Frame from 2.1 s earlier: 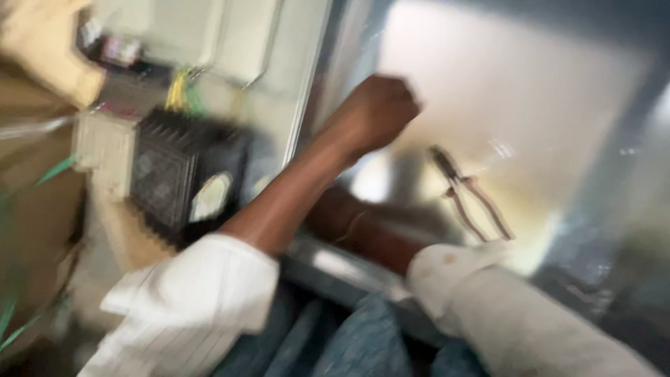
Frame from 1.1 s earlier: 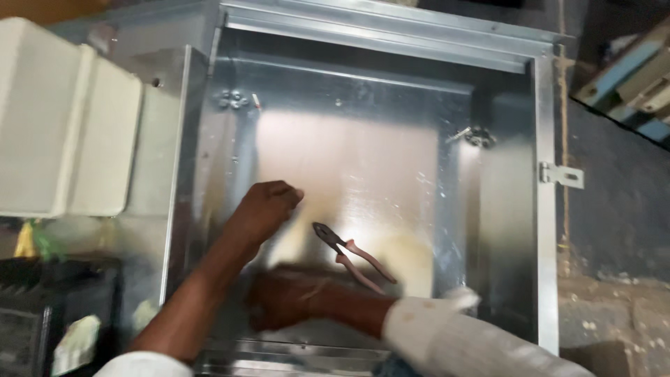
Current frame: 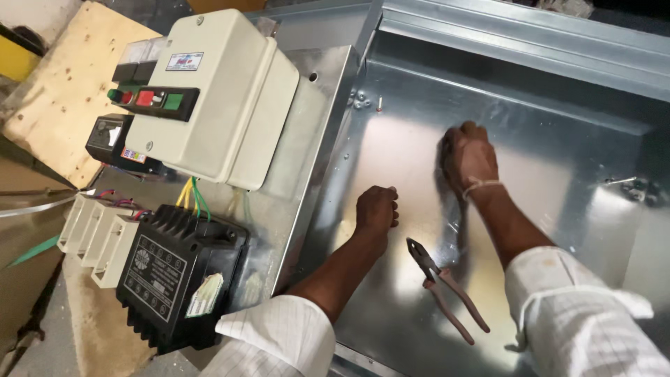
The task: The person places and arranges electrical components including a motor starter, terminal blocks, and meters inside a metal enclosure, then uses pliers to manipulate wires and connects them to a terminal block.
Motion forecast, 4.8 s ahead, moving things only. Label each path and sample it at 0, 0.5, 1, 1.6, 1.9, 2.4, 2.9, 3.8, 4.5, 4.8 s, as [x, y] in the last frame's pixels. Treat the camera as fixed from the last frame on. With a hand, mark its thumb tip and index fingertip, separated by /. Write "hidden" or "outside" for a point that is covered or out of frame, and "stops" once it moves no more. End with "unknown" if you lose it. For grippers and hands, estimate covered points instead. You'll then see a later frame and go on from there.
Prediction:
pink-handled pliers: [439, 281] [439, 281] [439, 281] [427, 270] [453, 250] [561, 266] [642, 290] [609, 256] outside outside
handful of small metal nuts and washers: hidden hidden [385, 201] [397, 219] [410, 214] hidden hidden hidden hidden hidden
left hand: [394, 191]/[397, 200] [372, 184]/[392, 202] [361, 184]/[380, 196] [388, 180]/[406, 204] [403, 174]/[420, 198] [525, 191]/[530, 196] [619, 202]/[597, 227] [632, 212]/[622, 236] outside outside
right hand: [450, 147]/[449, 140] [389, 169]/[381, 161] [391, 189]/[390, 183] [420, 275]/[431, 253] [448, 242]/[439, 236] [559, 244]/[534, 228] [625, 239]/[601, 237] [612, 219]/[606, 223] outside outside

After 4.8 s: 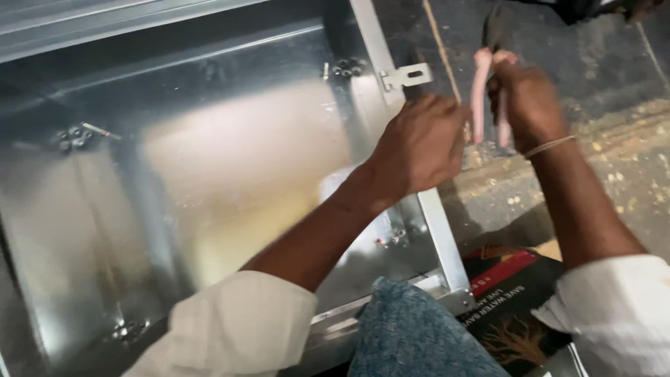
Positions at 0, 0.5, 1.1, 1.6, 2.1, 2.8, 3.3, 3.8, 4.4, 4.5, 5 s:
pink-handled pliers: [494, 73] [436, 146] [444, 150] [444, 150] [444, 150] [444, 150] [444, 150] hidden hidden hidden hidden
left hand: [463, 135]/[466, 115] [439, 161]/[433, 160] [444, 146]/[432, 151] [441, 148]/[432, 148] [447, 147]/[448, 135] [443, 139]/[462, 109] [304, 233]/[311, 212] [167, 160]/[176, 158] outside outside outside
right hand: [496, 71]/[481, 92] [443, 151]/[447, 148] [449, 138]/[442, 146] [446, 142]/[441, 136] [453, 154]/[455, 145] [492, 81]/[485, 88] [317, 196]/[320, 199] [243, 200]/[246, 185] [26, 227]/[46, 183] [33, 222]/[58, 171] outside

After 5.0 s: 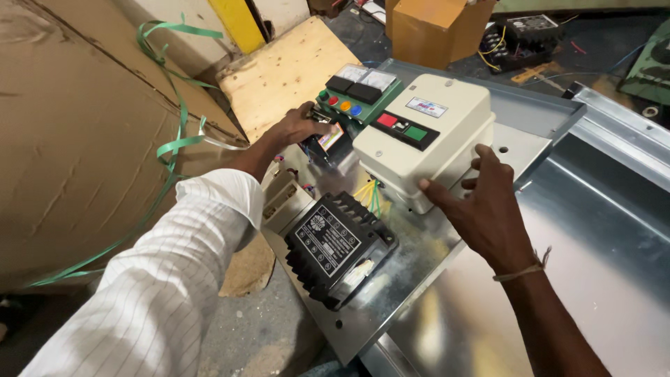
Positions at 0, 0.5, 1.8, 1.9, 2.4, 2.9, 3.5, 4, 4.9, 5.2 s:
metal mounting plate with starter, meters and fuse holders: [354, 180] [353, 178] [382, 135] [391, 132] [427, 159] [414, 178] [406, 181] [404, 183] [393, 181] [398, 189]
left hand: [331, 130]/[318, 108] [325, 139]/[323, 107] [321, 108]/[321, 73] [334, 110]/[332, 77] [414, 132]/[415, 92] [417, 137]/[416, 97] [412, 134]/[411, 103] [412, 141]/[405, 101] [432, 157]/[420, 104] [383, 118]/[376, 93]
right hand: [423, 186]/[478, 148] [419, 155]/[468, 122] [472, 131]/[487, 138] [487, 130]/[491, 140] [597, 155]/[582, 162] [599, 166]/[583, 175] [589, 161]/[587, 171] [571, 179]/[571, 183] [562, 202]/[554, 203] [563, 206]/[557, 209]

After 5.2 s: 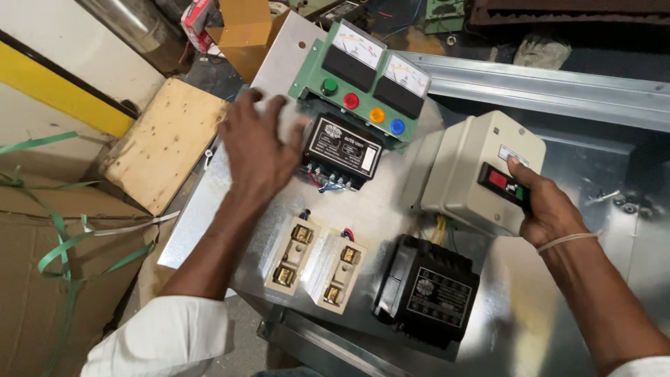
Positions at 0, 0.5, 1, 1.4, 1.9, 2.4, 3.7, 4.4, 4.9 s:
metal mounting plate with starter, meters and fuse holders: [351, 199] [357, 194] [362, 189] [394, 180] [456, 203] [466, 200] [466, 213] [464, 221] [464, 230]
left hand: [312, 126]/[291, 98] [240, 120]/[226, 132] [248, 128]/[234, 137] [275, 125]/[273, 137] [333, 142]/[326, 150] [339, 147]/[332, 148] [343, 158]/[337, 174] [344, 160]/[338, 179] [353, 170]/[347, 183]
right hand: [513, 160]/[501, 164] [510, 151]/[496, 159] [523, 146]/[509, 154] [627, 97]/[616, 117] outside [669, 113]/outside [622, 122]/outside [614, 142]/[646, 154] [597, 149]/[644, 170]

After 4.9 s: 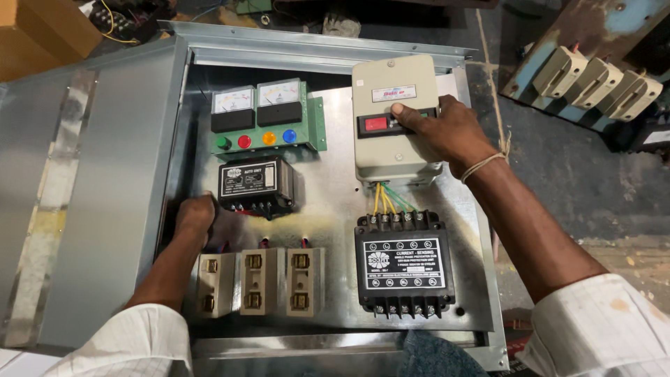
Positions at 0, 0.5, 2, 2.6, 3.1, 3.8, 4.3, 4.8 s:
metal mounting plate with starter, meters and fuse holders: [330, 209] [323, 216] [316, 222] [318, 212] [319, 214] [316, 215] [320, 224] [319, 217]
left hand: [207, 192]/[205, 207] [213, 202]/[202, 215] [204, 213]/[186, 225] [196, 207]/[184, 217] stops
right hand: [392, 113]/[423, 121] [392, 132]/[412, 142] [398, 157]/[413, 161] [392, 155]/[419, 151] [391, 160]/[422, 155] [394, 166]/[427, 155] [399, 170]/[419, 162] [396, 167]/[423, 156]

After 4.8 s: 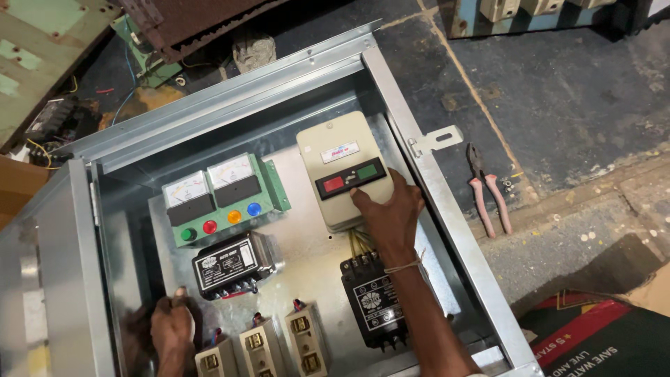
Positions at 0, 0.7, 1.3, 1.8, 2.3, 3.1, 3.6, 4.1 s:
metal mounting plate with starter, meters and fuse holders: [301, 262] [295, 258] [282, 262] [304, 254] [304, 256] [307, 259] [311, 260] [309, 269]
left hand: [180, 290]/[179, 302] [181, 291]/[177, 300] [174, 303]/[174, 310] [185, 311]/[162, 298] [186, 313]/[159, 302] [212, 314]/[178, 305] [251, 318]/[213, 300] [331, 328]/[318, 283]
right hand: [353, 196]/[379, 171] [344, 191]/[373, 164] [347, 191]/[362, 178] [365, 196]/[374, 184] [370, 197]/[385, 192] [363, 204]/[372, 190] [382, 214]/[390, 203] [368, 229]/[379, 213]

